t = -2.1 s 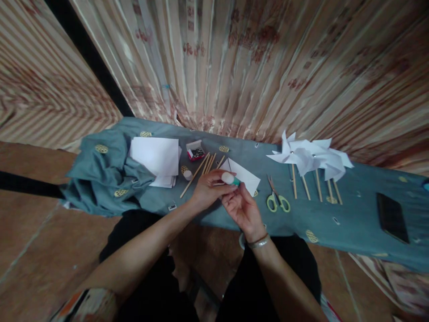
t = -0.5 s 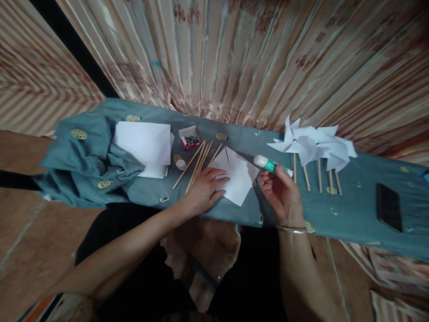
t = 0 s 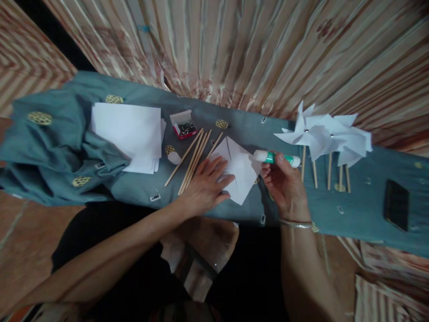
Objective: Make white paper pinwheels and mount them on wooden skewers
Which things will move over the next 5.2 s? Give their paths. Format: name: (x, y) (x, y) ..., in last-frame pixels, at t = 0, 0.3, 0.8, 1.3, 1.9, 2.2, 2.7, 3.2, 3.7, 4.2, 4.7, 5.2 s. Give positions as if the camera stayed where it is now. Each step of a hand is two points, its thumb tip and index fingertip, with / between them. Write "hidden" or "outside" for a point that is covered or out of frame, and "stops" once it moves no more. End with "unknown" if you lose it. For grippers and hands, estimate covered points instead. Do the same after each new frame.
green and white glue stick: (276, 158) (254, 158) (248, 157) (244, 158) (246, 160) (249, 158) (247, 156) (244, 159) (283, 157) (272, 158) (242, 167) (230, 170)
white glue stick cap: (174, 157) (174, 157) (174, 157) (174, 157) (174, 157) (174, 157) (174, 157) (174, 157) (174, 157) (174, 157) (181, 157) (200, 167)
white paper square with diagonal cuts: (233, 170) (232, 170) (232, 170) (232, 171) (233, 170) (233, 170) (232, 171) (232, 171) (235, 175) (233, 187) stops
left hand: (228, 197)/(233, 179) (229, 197)/(234, 177) (229, 198)/(235, 181) (229, 197)/(236, 181) (230, 198)/(235, 181) (230, 197)/(235, 182) (230, 197)/(235, 181) (229, 197)/(236, 181) (230, 195)/(236, 174) (176, 167)/(170, 140) (184, 167)/(186, 149) (205, 179)/(202, 162)
right hand: (274, 154)/(272, 157) (245, 156)/(248, 164) (235, 157)/(243, 164) (231, 160)/(239, 165) (234, 161)/(242, 167) (236, 160)/(243, 166) (235, 156)/(242, 163) (232, 161)/(240, 166) (282, 151)/(277, 155) (276, 155)/(274, 157) (246, 167)/(243, 164) (232, 174)/(233, 170)

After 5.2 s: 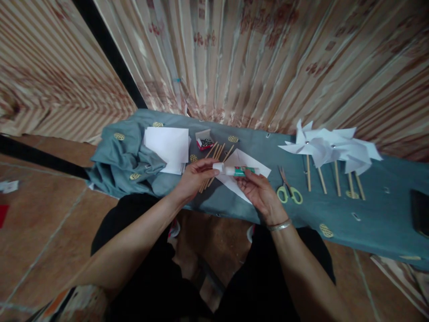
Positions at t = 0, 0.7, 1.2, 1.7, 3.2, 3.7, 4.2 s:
green and white glue stick: (241, 171) (241, 172) (242, 172) (233, 176) (197, 163) stops
white glue stick cap: (218, 166) (220, 170) (222, 171) (217, 175) (189, 171) stops
white paper square with diagonal cuts: (242, 177) (242, 177) (242, 177) (242, 177) (244, 171) (243, 167) (243, 166)
left hand: (222, 172)/(219, 162) (224, 176)/(221, 165) (225, 178)/(222, 167) (223, 181)/(223, 171) (240, 194)/(240, 191) (239, 190)/(239, 192) (239, 188)/(243, 183)
right hand: (242, 171)/(244, 169) (243, 171)/(245, 170) (243, 172)/(244, 170) (233, 178)/(235, 174) (255, 189)/(246, 184) (252, 192)/(247, 185) (247, 183)/(247, 184)

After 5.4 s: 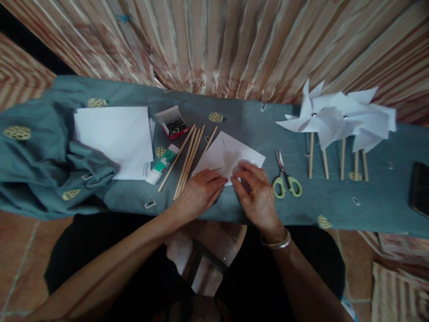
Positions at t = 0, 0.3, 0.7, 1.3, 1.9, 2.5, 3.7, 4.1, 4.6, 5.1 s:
white paper square with diagonal cuts: (228, 164) (228, 163) (228, 163) (228, 162) (231, 165) (236, 170) (236, 171) (236, 170) stops
left hand: (224, 187)/(228, 184) (224, 186)/(227, 184) (224, 187)/(227, 183) (222, 188)/(225, 185) (221, 186)/(224, 184) (215, 177)/(223, 175) (229, 197)/(227, 194) (230, 202)/(231, 194) stops
right hand: (235, 179)/(231, 175) (235, 180)/(225, 166) (233, 185)/(225, 168) (230, 185)/(221, 167) (259, 163)/(257, 149) (261, 180)/(261, 168) (253, 192)/(249, 190) (248, 183)/(245, 183) (239, 176)/(235, 176) (239, 176)/(235, 175)

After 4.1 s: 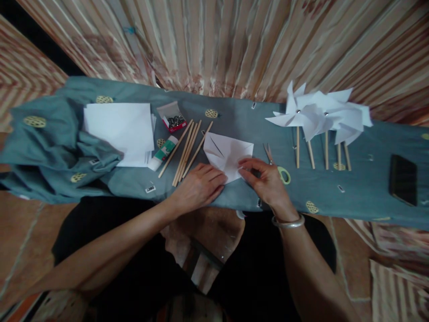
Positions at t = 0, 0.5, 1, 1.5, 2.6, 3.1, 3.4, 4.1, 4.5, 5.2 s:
white paper square with diagonal cuts: (229, 158) (227, 157) (227, 157) (227, 157) (227, 157) (229, 156) (230, 158) (228, 158) (234, 166) (231, 168)
left hand: (223, 187)/(225, 181) (224, 186)/(228, 181) (224, 186)/(228, 181) (223, 186)/(227, 182) (223, 186)/(223, 185) (222, 186)/(225, 183) (222, 184)/(224, 182) (210, 175)/(218, 170) (210, 171)/(217, 169) (227, 199)/(227, 188)
right hand: (240, 170)/(238, 170) (233, 164)/(228, 165) (232, 164)/(228, 164) (231, 165)/(227, 165) (227, 175)/(220, 166) (247, 162)/(240, 148) (247, 152)/(247, 140) (256, 157)/(254, 151) (258, 173)/(257, 169) (259, 178)/(252, 174)

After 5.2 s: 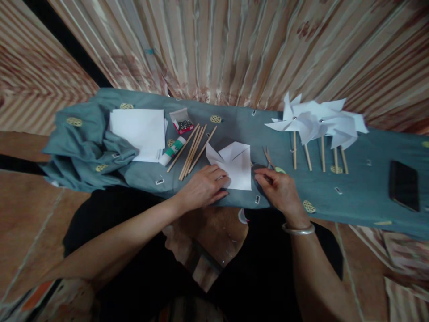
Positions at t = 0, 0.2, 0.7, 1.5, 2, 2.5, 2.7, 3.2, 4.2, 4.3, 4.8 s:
right hand: (257, 176)/(252, 173) (261, 174)/(255, 171) (248, 183)/(241, 172) (235, 177)/(233, 178) (235, 175)/(235, 177) (234, 175)/(235, 175) (234, 174)/(234, 175) (234, 177)/(229, 172) (230, 182)/(225, 172) (230, 182)/(224, 172) (236, 179)/(228, 171)

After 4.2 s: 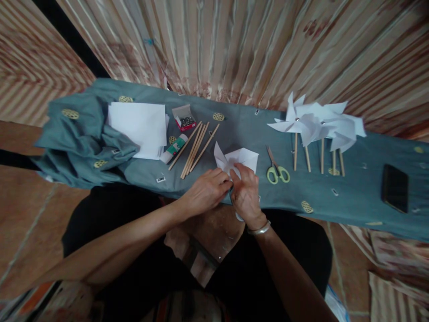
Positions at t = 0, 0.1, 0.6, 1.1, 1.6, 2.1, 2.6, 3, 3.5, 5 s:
white paper square with diagonal cuts: (234, 164) (234, 163) (234, 162) (234, 162) (234, 162) (234, 162) (235, 167) (238, 169) stops
left hand: (228, 190)/(229, 188) (228, 190)/(229, 187) (227, 190)/(228, 187) (228, 191)/(227, 188) (228, 189)/(227, 187) (228, 189)/(229, 186) (229, 189)/(229, 186) (223, 181)/(228, 178) (219, 169)/(225, 166) (229, 190)/(228, 190)
right hand: (232, 181)/(227, 171) (232, 181)/(226, 171) (238, 179)/(230, 170) (231, 178)/(225, 171) (229, 177)/(224, 172) (240, 178)/(230, 168) (252, 157)/(249, 143) (260, 160)/(257, 150) (260, 177)/(257, 165) (265, 183)/(252, 182)

